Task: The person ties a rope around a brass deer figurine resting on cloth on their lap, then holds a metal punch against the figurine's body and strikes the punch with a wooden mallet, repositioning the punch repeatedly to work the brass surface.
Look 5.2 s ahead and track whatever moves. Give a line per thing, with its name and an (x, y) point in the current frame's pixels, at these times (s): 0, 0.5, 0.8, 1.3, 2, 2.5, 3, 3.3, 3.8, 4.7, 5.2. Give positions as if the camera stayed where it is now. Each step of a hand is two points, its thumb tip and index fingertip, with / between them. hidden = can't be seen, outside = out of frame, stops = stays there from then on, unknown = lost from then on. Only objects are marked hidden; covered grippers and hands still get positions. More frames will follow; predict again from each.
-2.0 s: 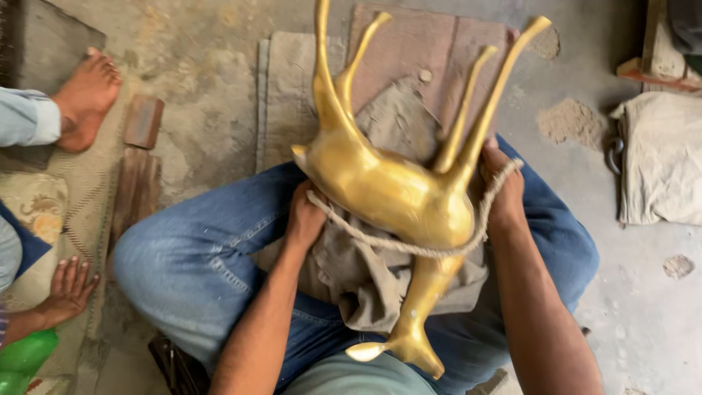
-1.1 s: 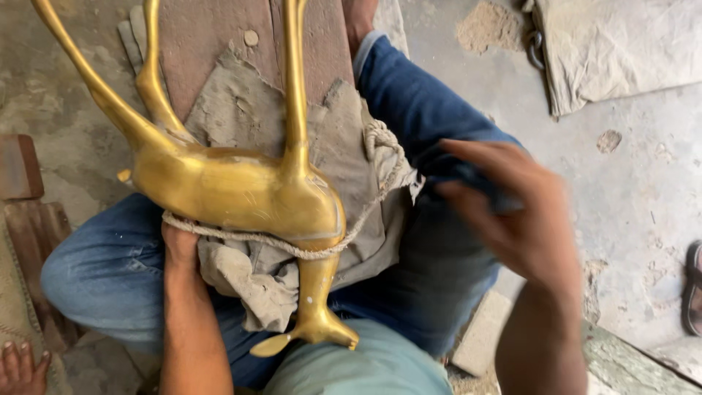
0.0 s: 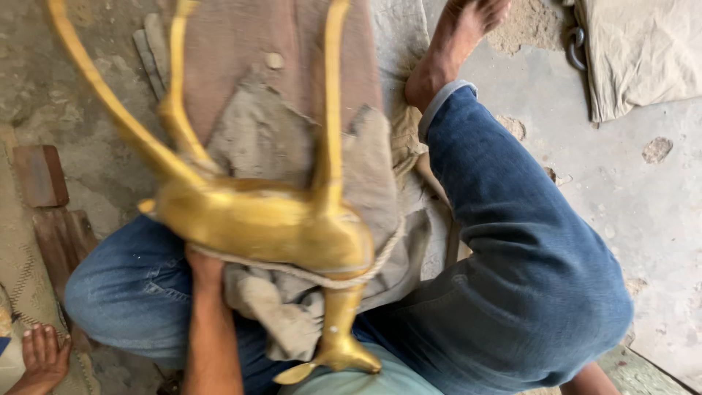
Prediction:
brass deer figurine: (269, 225) (269, 225) (316, 205) (308, 156) stops
knotted beige rope: (318, 279) (271, 277) (280, 251) (283, 228) (357, 223) (340, 192) (428, 179) (395, 189) (273, 170) (370, 205) (370, 205)
small metal punch: hidden hidden hidden hidden hidden hidden (574, 250) (574, 250) (574, 250) (648, 227) (267, 288)
left hand: (250, 204)/(227, 170) (61, 274)/(78, 259) (114, 250)/(111, 247) (158, 226)/(151, 225) (253, 233)/(235, 224) (46, 178)/(48, 171) (270, 205)/(270, 192) (223, 148)/(218, 139) (158, 215)/(150, 206) (317, 310)/(305, 284) (264, 281)/(271, 268)
right hand: (402, 3)/(421, 16) (353, 59)/(391, 62) (361, 356)/(382, 334) (411, 305)/(442, 271) (495, 221)/(489, 209) (559, 177)/(583, 162) (563, 49)/(606, 42) (472, 165)/(497, 158) (613, 266)/(636, 266) (609, 257)/(602, 249) (616, 179)/(630, 176)

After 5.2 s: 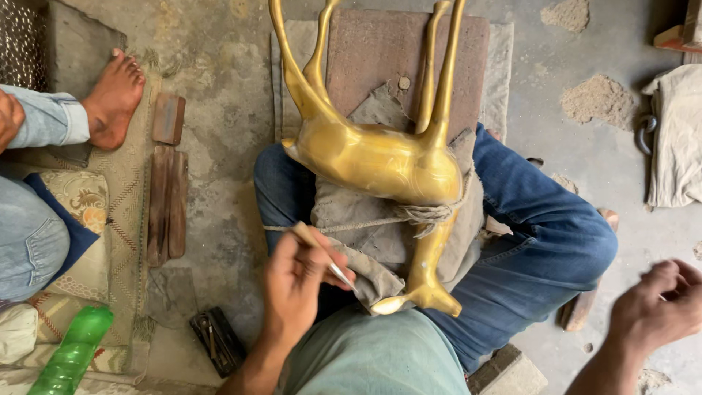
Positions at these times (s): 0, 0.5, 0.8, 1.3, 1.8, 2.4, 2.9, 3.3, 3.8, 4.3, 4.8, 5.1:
small metal punch: (324, 255) (301, 182) (364, 134) (384, 119) (394, 120) (408, 134) (413, 154) (427, 166) (434, 176) (435, 185) (434, 194) (428, 207)
flat wooden mallet: (589, 280) (588, 276) (635, 269) (639, 118) (501, 87) (567, 102) (514, 162) (567, 182) (508, 217) (518, 229) (548, 250) (580, 277)
left hand: (327, 246)/(331, 239) (322, 190)/(305, 166) (385, 149)/(368, 132) (405, 136)/(383, 127) (411, 141)/(393, 119) (417, 159)/(407, 123) (420, 173)/(420, 137) (415, 186)/(427, 155) (413, 191)/(433, 163) (407, 192)/(433, 170) (401, 191)/(430, 176) (395, 190)/(417, 189)
right hand: (653, 260)/(667, 261) (550, 264)/(583, 276) (604, 284)/(643, 289) (581, 177)/(615, 154) (563, 101)/(553, 51) (566, 142)/(566, 85) (557, 187)/(576, 146) (552, 212)/(581, 178) (533, 252)/(553, 232) (511, 249)/(550, 230) (519, 267)/(555, 252) (511, 265)/(535, 252)

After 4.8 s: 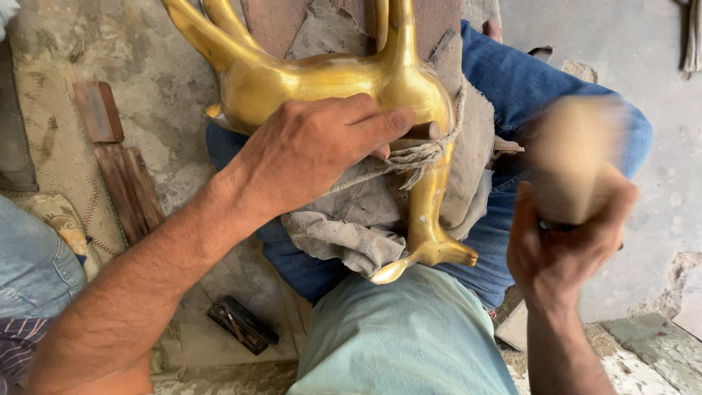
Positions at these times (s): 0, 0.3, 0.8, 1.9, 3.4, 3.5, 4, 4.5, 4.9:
small metal punch: (418, 132) (416, 149) (295, 162) hidden hidden (355, 120) (359, 104) (299, 134) (316, 143)
flat wooden mallet: (573, 165) (617, 191) (588, 138) (351, 172) (385, 94) (365, 65) outside (528, 49) (602, 57)
left hand: (376, 139)/(407, 110) (369, 138)/(396, 131) (318, 145)/(302, 142) (359, 147)/(346, 140) (378, 128)/(369, 119) (380, 124)/(371, 118) (391, 121)/(367, 114) (339, 142)/(313, 124) (343, 143)/(314, 135)
right hand: (538, 194)/(583, 168) (528, 194)/(558, 175) (510, 202)/(576, 162) (338, 156)/(252, 148) (468, 62)/(386, 29) (471, 45)/(388, 5) (502, 38)/outside (534, 122)/(570, 38) (595, 138)/(649, 61)

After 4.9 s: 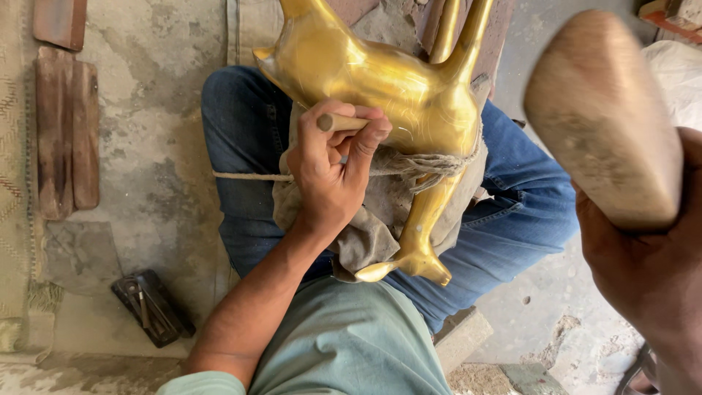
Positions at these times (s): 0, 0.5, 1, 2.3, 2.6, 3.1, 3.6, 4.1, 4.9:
small metal punch: (351, 124) hidden hidden (461, 99) (431, 113) (419, 118) (418, 113) (417, 108) (455, 145)
flat wooden mallet: (609, 132) (474, 137) (419, 154) (517, 220) (551, 215) (539, 157) (424, 177) (639, 140) (536, 196)
left hand: (378, 133)/(353, 115) (370, 143)/(345, 121) (377, 144)/(367, 134) (445, 119)/(470, 98) (425, 135)/(436, 93) (410, 135)/(425, 98) (373, 145)/(364, 130) (417, 131)/(423, 91) (417, 138)/(460, 126)
right hand: (586, 193)/(642, 145) (580, 178)/(582, 109) (544, 165)/(531, 99) (471, 244)/(503, 237) (494, 236)/(528, 232) (570, 195)/(605, 161) (535, 172)/(516, 117) (553, 184)/(616, 176) (503, 201)/(549, 181)

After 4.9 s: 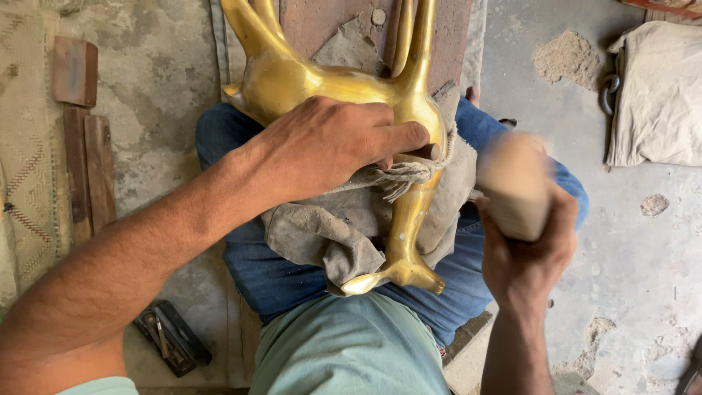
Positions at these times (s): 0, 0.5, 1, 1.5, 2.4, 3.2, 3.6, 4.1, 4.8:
small metal punch: (422, 151) (415, 155) (339, 120) (364, 126) hidden (311, 151) hidden hidden hidden
flat wooden mallet: (518, 192) (555, 199) (557, 170) (551, 114) (404, 177) (417, 202) (407, 192) (405, 187) (398, 160)
left hand: (386, 149)/(423, 133) (379, 149)/(415, 137) (367, 132)/(347, 116) (375, 142)/(364, 118) (365, 157)/(350, 141) (366, 166)/(323, 139) (376, 182)/(353, 142) (384, 180)/(350, 139) (378, 166)/(349, 138)
right hand: (487, 201)/(527, 176) (483, 201)/(524, 193) (488, 206)/(548, 178) (534, 176)/(587, 126) (459, 171)/(385, 111) (486, 195)/(462, 113) (490, 184)/(473, 94) (489, 179)/(471, 87) (477, 154)/(419, 82)

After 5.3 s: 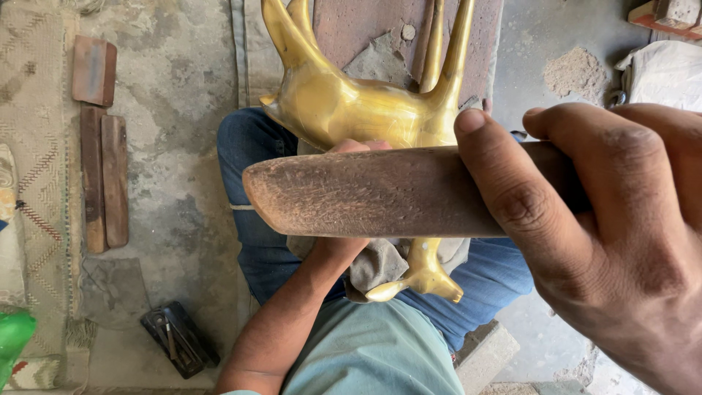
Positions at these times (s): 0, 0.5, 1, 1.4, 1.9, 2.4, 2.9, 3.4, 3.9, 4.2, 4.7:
small metal punch: hidden hidden hidden hidden (455, 161) (473, 178) (456, 152) (466, 169) (420, 172) (392, 174) (347, 177)
flat wooden mallet: (433, 191) (446, 174) (482, 148) (533, 157) (530, 201) (511, 234) (574, 232) (607, 222) (515, 165) (483, 182) (442, 232)
left hand: (403, 166)/(383, 143) (392, 164)/(378, 148) (392, 160)/(383, 151) (420, 162)/(425, 119) (433, 159)/(458, 148) (442, 157)/(472, 151) (432, 165)/(463, 134) (430, 157)/(469, 144) (389, 163)/(396, 136) (380, 169)/(378, 149) (391, 172)/(365, 159)
right hand: (513, 169)/(467, 119) (515, 173)/(462, 103) (593, 180)/(555, 95) (602, 196)/(616, 141) (557, 238)/(589, 196) (498, 261)/(532, 234) (521, 251)/(569, 242) (530, 236)/(588, 209) (579, 208)/(585, 135) (567, 196)/(530, 127) (508, 214)/(493, 145)

